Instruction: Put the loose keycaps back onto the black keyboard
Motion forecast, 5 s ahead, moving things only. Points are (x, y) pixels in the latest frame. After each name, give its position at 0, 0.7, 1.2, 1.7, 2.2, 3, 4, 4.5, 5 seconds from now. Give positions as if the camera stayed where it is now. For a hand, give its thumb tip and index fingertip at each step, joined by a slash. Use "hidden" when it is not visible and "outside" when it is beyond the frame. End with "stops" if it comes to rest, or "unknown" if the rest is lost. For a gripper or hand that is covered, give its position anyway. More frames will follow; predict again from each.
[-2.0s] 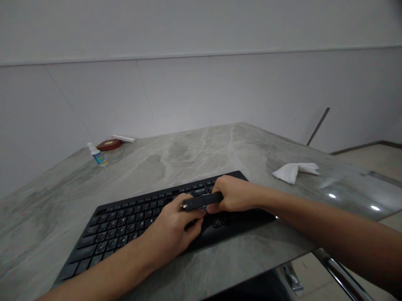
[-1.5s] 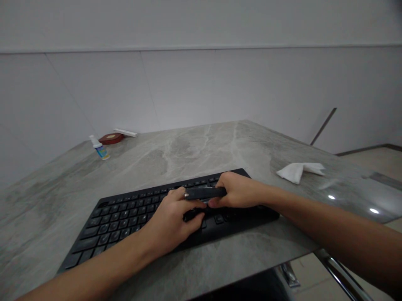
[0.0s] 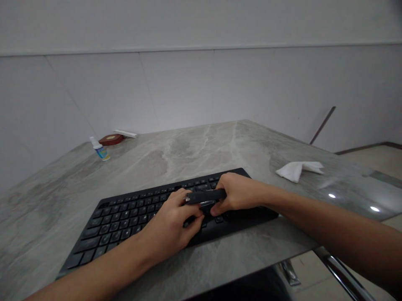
black keycap puller tool: (207, 196) (211, 173) (219, 196) (231, 214) (233, 216) (221, 231) (236, 230) (230, 231) (217, 243)
left hand: (200, 213)/(202, 221) (195, 209)/(200, 217) (195, 204)/(198, 208) (186, 216)/(204, 218) (188, 215)/(199, 223) (183, 211)/(199, 208) (194, 214)/(207, 198) (194, 211)/(202, 195) (197, 202)/(202, 207)
right hand: (213, 214)/(225, 209) (201, 186)/(220, 196) (190, 199)/(206, 203) (207, 205)/(224, 204) (213, 204)/(231, 201) (203, 202)/(218, 205) (211, 196)/(231, 202) (207, 198)/(225, 204) (200, 207)/(215, 210)

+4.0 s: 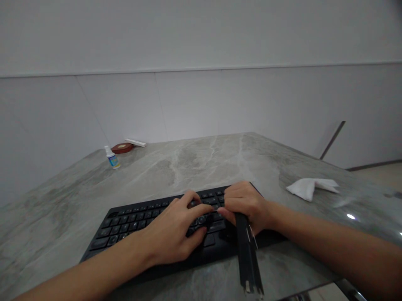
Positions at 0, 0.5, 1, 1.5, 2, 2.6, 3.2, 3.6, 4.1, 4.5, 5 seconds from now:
black keycap puller tool: (247, 251) (241, 250) (226, 263) (225, 243) (228, 205) (264, 140) (235, 175) (237, 211) (233, 226) (231, 235) (232, 240)
left hand: (203, 229)/(216, 212) (202, 225)/(211, 209) (205, 216)/(210, 222) (212, 215)/(214, 222) (209, 209)/(216, 208) (215, 222)/(220, 217) (209, 206)/(210, 215) (212, 215)/(210, 222) (213, 219)/(215, 224) (210, 217)/(215, 219) (208, 218)/(213, 224)
right hand: (221, 211)/(241, 219) (217, 213)/(235, 221) (209, 222)/(224, 226) (214, 213)/(230, 224) (214, 196)/(233, 208) (249, 154)/(242, 154) (243, 176)/(233, 178) (239, 201)/(227, 205) (230, 213)/(219, 218) (227, 219)/(223, 225) (229, 219)/(226, 227)

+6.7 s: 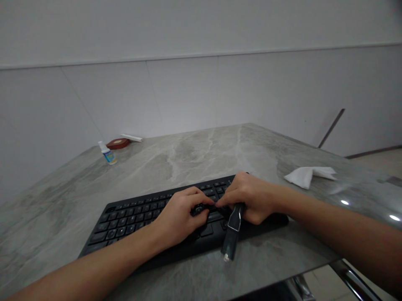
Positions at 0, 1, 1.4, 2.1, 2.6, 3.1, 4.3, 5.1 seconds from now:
black keycap puller tool: (233, 230) (233, 231) (233, 229) (228, 225) (225, 221) stops
left hand: (204, 212)/(216, 207) (205, 210)/(214, 212) (205, 209)/(214, 209) (205, 210)/(214, 209) (205, 208)/(212, 210) (206, 211)/(211, 214) stops
right hand: (241, 210)/(217, 213) (241, 212)/(218, 213) (241, 211)/(219, 213) (233, 209)/(219, 211) (225, 206)/(217, 208) (226, 204)/(217, 210) (230, 211)/(213, 209) (223, 206)/(214, 209)

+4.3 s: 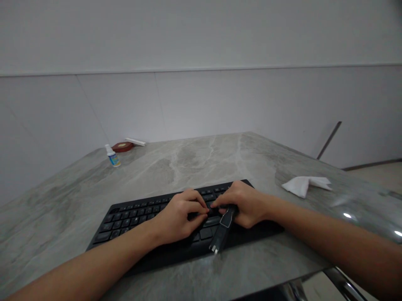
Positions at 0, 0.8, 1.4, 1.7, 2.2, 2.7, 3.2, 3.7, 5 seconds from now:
black keycap puller tool: (224, 227) (225, 225) (227, 232) (255, 180) (263, 168) (255, 198) (245, 209) (223, 218) (215, 201)
left hand: (207, 214)/(210, 218) (208, 213)/(210, 216) (210, 217)/(209, 229) (207, 220)/(215, 207) (206, 217)/(212, 202) (206, 221)/(210, 198) (205, 220)/(208, 198) (202, 213)/(203, 195) (207, 199)/(214, 205)
right hand: (230, 216)/(213, 214) (222, 211)/(214, 214) (221, 221)/(232, 225) (227, 180)/(229, 191) (231, 168)/(226, 180) (225, 198)/(238, 202) (229, 201)/(244, 203) (207, 201)/(218, 198) (208, 199)/(223, 202)

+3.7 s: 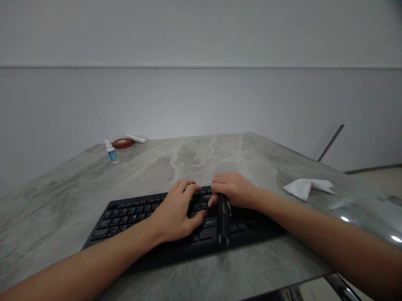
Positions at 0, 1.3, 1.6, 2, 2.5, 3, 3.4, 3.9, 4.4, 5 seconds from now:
black keycap puller tool: (224, 218) (215, 201) (221, 188) (226, 176) (254, 164) (247, 169) (245, 174) (234, 156) (214, 177) (218, 171)
small black keycap: hidden hidden hidden hidden (203, 189) (206, 182) (201, 175) (200, 172) (197, 167) (193, 177)
left hand: (202, 213)/(203, 195) (207, 198)/(214, 205) (205, 195)/(209, 201) (199, 190)/(206, 186) (203, 198)/(211, 186) (204, 183)/(206, 188) (202, 176)/(201, 180) (203, 174)/(198, 175) (199, 170)/(200, 166) (192, 180)/(196, 176)
right hand: (207, 200)/(219, 197) (208, 199)/(223, 202) (209, 192)/(227, 195) (211, 185)/(228, 190) (225, 170)/(228, 180) (252, 176)/(249, 176) (253, 180)/(256, 181) (228, 166)/(234, 173) (214, 185)/(216, 189) (223, 177)/(221, 180)

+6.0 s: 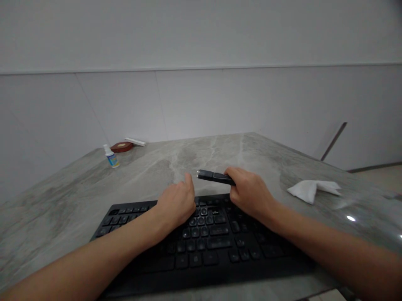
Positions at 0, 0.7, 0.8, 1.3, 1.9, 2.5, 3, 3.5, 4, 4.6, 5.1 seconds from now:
black keyboard: (190, 243) (191, 255) (190, 250) (184, 239) (191, 237) stops
black keycap puller tool: (217, 177) (220, 179) (222, 173) (230, 162) (218, 169) (225, 164) (222, 170) (221, 178) (230, 163) (227, 187) (220, 190)
small black keycap: hidden hidden hidden (192, 172) (204, 175) (206, 179) hidden hidden hidden hidden hidden
left hand: (186, 195)/(191, 186) (182, 194)/(188, 184) (182, 191)/(188, 181) (187, 181)/(191, 172) (211, 179)/(208, 170) (212, 186)/(205, 176) (218, 207)/(221, 203) (216, 206)/(217, 211) (217, 207)/(217, 215) (213, 207)/(218, 205) (214, 208)/(222, 209)
right hand: (235, 184)/(227, 182) (239, 188)/(232, 188) (242, 184)/(235, 183) (248, 175)/(240, 172) (229, 176)/(223, 176) (223, 170)/(221, 174) (228, 175)/(223, 178) (225, 182)/(228, 187) (224, 175)/(240, 181) (224, 197)/(237, 200) (222, 206)/(229, 208)

